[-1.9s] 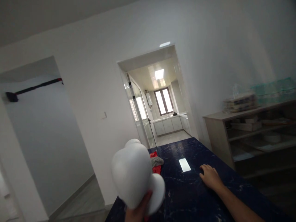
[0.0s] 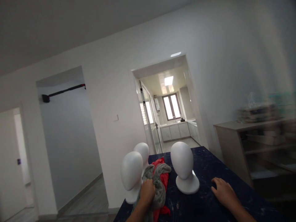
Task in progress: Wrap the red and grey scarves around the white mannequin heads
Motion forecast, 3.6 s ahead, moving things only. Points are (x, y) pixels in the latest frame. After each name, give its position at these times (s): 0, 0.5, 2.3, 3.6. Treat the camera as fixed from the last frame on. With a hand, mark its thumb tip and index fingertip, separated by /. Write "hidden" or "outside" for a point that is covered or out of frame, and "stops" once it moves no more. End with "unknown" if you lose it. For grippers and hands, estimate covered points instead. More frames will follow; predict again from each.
grey scarf: (157, 186) (160, 188) (165, 201) (152, 204)
left hand: (155, 186)/(155, 184) (158, 176)/(160, 175) (168, 176)/(166, 174) (148, 88)/(156, 89)
right hand: (214, 187)/(212, 182) (214, 186)/(212, 181) (177, 212)/(168, 189) (146, 94)/(150, 95)

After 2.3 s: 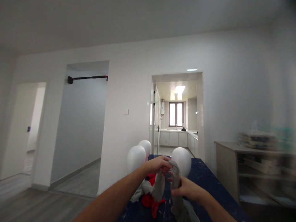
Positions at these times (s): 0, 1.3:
grey scarf: (170, 184) (181, 164)
left hand: (172, 169)/(170, 168) (181, 102)/(184, 103)
right hand: (173, 199)/(168, 182) (175, 104)/(177, 106)

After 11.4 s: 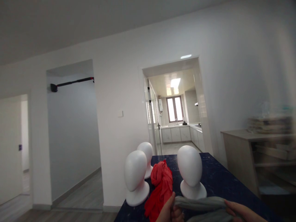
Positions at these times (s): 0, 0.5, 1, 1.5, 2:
grey scarf: (202, 208) (201, 208) (201, 206) (203, 172) (198, 152)
left hand: (174, 191)/(173, 211) (174, 191)/(173, 211) (172, 190)/(174, 198) (163, 153)/(163, 157) (159, 141)/(159, 144)

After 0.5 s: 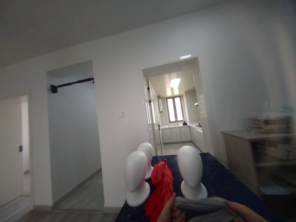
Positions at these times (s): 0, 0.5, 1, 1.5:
grey scarf: (202, 208) (202, 207) (204, 173) (198, 153)
left hand: (175, 192)/(174, 212) (173, 191)/(175, 199) (163, 153)/(163, 158) (160, 142)/(159, 145)

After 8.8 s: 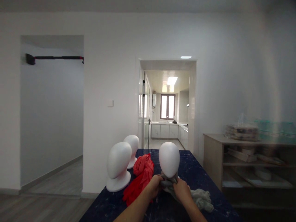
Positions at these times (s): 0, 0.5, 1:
grey scarf: (171, 187) (168, 189) (165, 191)
left hand: (166, 181)/(168, 180) (158, 187)/(158, 180) (160, 182)/(159, 183)

